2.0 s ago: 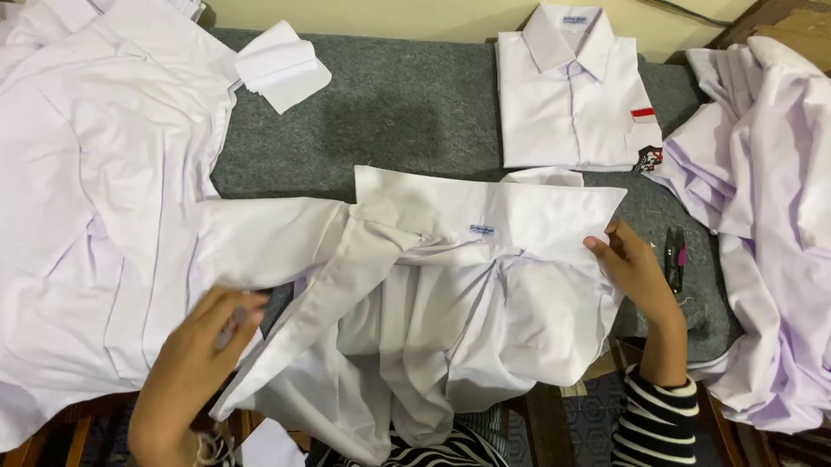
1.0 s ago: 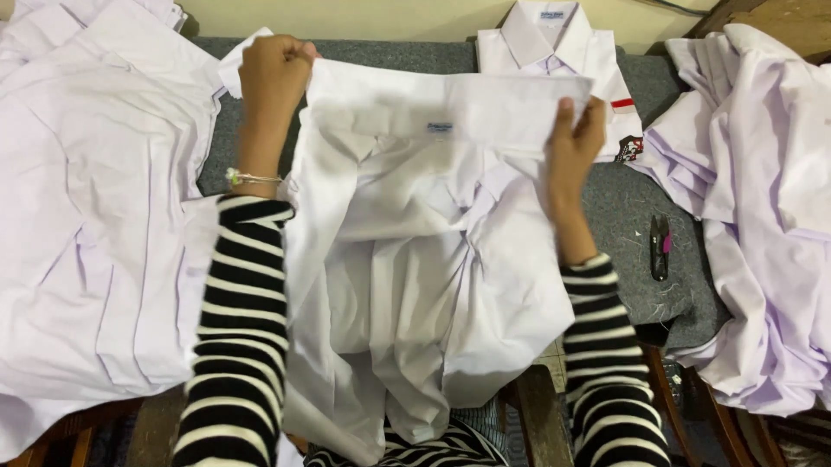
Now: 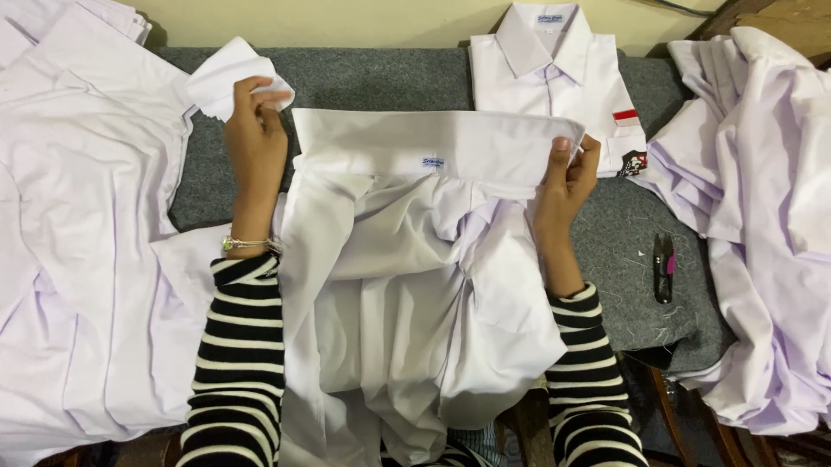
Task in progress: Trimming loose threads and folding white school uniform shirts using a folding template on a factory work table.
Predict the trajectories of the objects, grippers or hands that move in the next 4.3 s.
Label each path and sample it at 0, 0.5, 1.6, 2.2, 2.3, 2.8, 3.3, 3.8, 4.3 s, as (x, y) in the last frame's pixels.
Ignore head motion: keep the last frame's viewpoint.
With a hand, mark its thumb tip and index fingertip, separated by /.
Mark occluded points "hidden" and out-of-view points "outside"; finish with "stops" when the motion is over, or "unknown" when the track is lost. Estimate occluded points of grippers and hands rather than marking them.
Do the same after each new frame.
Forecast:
white uniform shirt with blue collar label: (415, 272) (420, 280) (415, 261) (412, 260) (412, 260) (415, 260) (421, 267) (439, 281) (428, 259)
left hand: (263, 111)/(269, 85) (483, 137)/(466, 131) (468, 102)/(460, 103) (469, 101)/(452, 109) (469, 100)/(451, 106) (466, 106)/(455, 103) (489, 153)/(491, 129) (500, 177)/(492, 173) (552, 315)/(567, 284)
right hand: (563, 140)/(561, 147) (569, 134)/(570, 113) (471, 174)/(474, 172) (488, 173)/(491, 166) (497, 167)/(499, 162) (525, 155)/(524, 154) (535, 148)/(535, 150) (522, 229)/(524, 205) (655, 267)/(680, 265)

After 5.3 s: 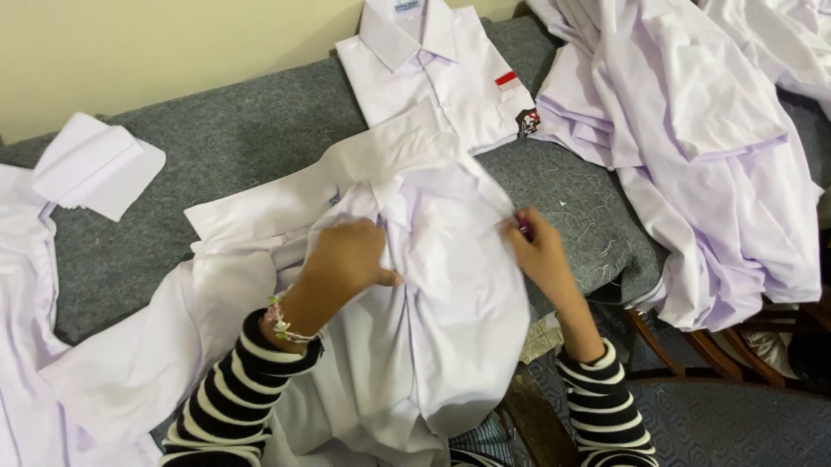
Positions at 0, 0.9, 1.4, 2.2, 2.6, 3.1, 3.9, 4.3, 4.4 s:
black and pink thread snips: (525, 227) (524, 181) (443, 177) (430, 192) (426, 193) (423, 194) (432, 187) (457, 171) (477, 171)
left hand: (396, 274)/(368, 253) (398, 182)/(402, 172) (400, 186)/(394, 186) (394, 163)/(392, 162) (395, 165)/(392, 161) (394, 165)/(391, 163) (356, 138)/(357, 141) (303, 151)/(302, 137) (311, 150)/(309, 122)
right hand: (506, 231)/(507, 229) (484, 185)/(510, 176) (415, 187)/(430, 170) (407, 198)/(425, 184) (407, 191)/(421, 185) (407, 191)/(418, 187) (415, 184)/(427, 179) (455, 164)/(457, 161) (476, 160)/(470, 156)

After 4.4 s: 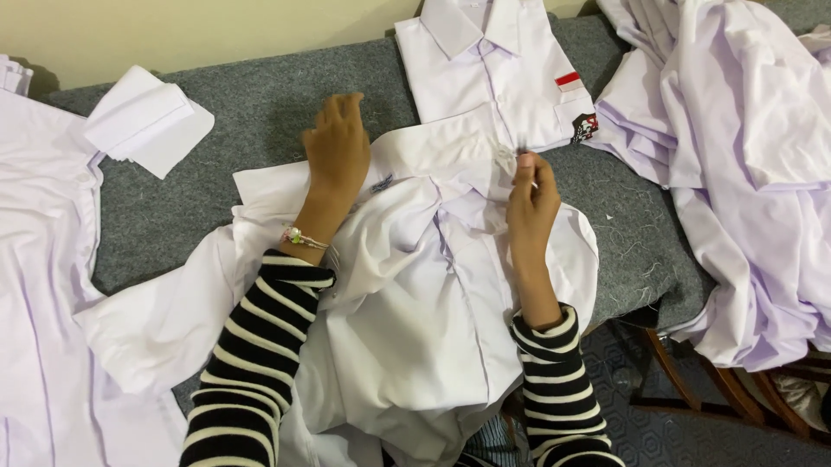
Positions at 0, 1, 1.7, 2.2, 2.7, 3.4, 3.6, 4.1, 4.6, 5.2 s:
black and pink thread snips: (528, 171) (541, 200) (536, 198) (536, 198) (568, 214) (565, 224) (563, 224) (561, 215) (541, 206) (533, 206)
left hand: (358, 129)/(360, 101) (459, 231)/(485, 175) (468, 226)/(482, 191) (518, 206)/(515, 198) (535, 198)/(528, 201) (535, 194)/(529, 200) (534, 197)/(528, 199) (531, 186)/(526, 189) (530, 167)/(525, 173) (534, 174)/(521, 180)
right hand: (528, 159)/(521, 155) (517, 216)/(527, 205) (518, 200)/(521, 204) (519, 208)/(519, 204) (561, 220)/(561, 217) (549, 230)/(554, 225) (548, 230)/(553, 225) (550, 220)/(556, 217) (527, 215)/(540, 210) (518, 216)/(535, 213)

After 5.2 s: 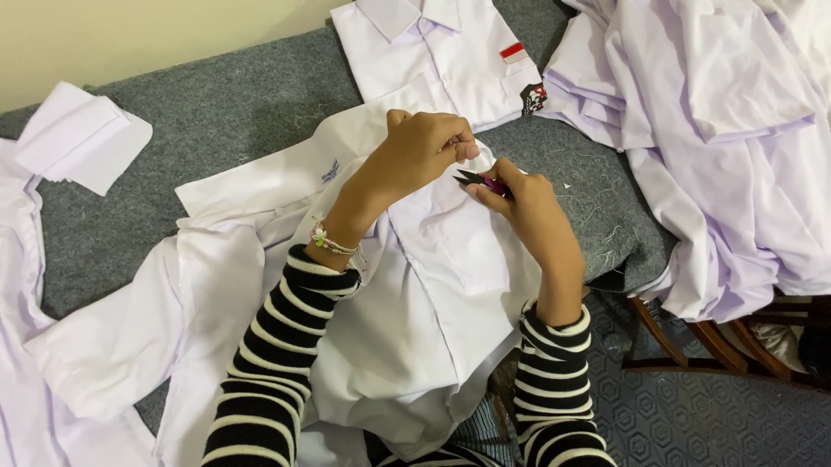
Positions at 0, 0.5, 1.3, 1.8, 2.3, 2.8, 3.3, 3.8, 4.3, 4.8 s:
white uniform shirt with blue collar label: (379, 272) (378, 274) (377, 273) (374, 272) (374, 272) (375, 273) (376, 270) (366, 248) (366, 226) (364, 243)
black and pink thread snips: (486, 183) (487, 181) (489, 181) (513, 173) (493, 188) (467, 214) (552, 172) (532, 178) (526, 164) (510, 160)
left hand: (478, 150)/(467, 158) (480, 150)/(468, 157) (474, 146)/(465, 154) (396, 88)/(404, 105) (274, 93)/(277, 61) (427, 177)/(429, 179) (400, 156)/(367, 111) (360, 116)/(357, 71) (354, 112)/(350, 9) (416, 219)/(409, 185)
right hand: (472, 195)/(490, 190) (472, 191)/(492, 190) (474, 188)/(490, 191) (495, 174)/(512, 180) (461, 227)/(495, 199) (458, 230)/(464, 226) (539, 172)/(541, 170) (506, 188)/(519, 185) (507, 175)/(524, 164) (483, 173)/(514, 145)

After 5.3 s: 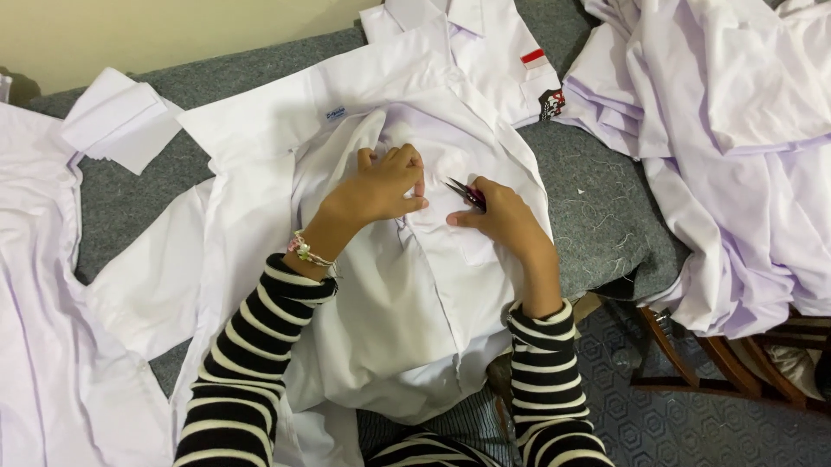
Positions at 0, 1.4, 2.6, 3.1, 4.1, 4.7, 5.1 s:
black and pink thread snips: (469, 195) (463, 205) (491, 190) (504, 186) (594, 184) (539, 202) (598, 177)
left hand: (420, 203)/(414, 195) (433, 176)/(438, 169) (430, 139)/(438, 126) (467, 163)/(466, 142) (470, 239)/(463, 231) (468, 199)/(464, 179) (382, 175)/(378, 189)
right hand: (452, 224)/(469, 205) (448, 211)/(460, 208) (454, 204)/(476, 192) (463, 185)/(468, 189) (549, 184)/(561, 186) (508, 216)/(509, 215) (583, 175)/(583, 166)

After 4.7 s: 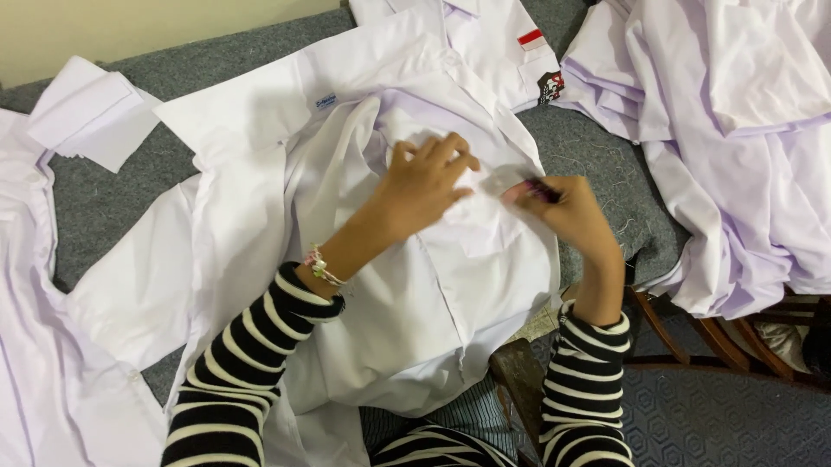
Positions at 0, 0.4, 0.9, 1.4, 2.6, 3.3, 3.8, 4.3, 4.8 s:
black and pink thread snips: (541, 191) (600, 162) (504, 180) (461, 189) (445, 187) (423, 188) (423, 189) (445, 178) (476, 172)
left hand: (468, 190)/(464, 169) (378, 166)/(374, 182) (403, 174)/(392, 185) (397, 176)/(382, 190) (393, 179)/(391, 182) (394, 175)/(382, 185) (396, 173)/(384, 184) (401, 165)/(387, 174) (438, 171)/(432, 171)
right hand: (510, 206)/(511, 205) (585, 162)/(584, 152) (476, 189)/(481, 180) (437, 196)/(442, 185) (429, 196)/(436, 169) (422, 199)/(427, 180) (421, 196)/(424, 182) (439, 186)/(443, 167) (440, 177)/(446, 193)

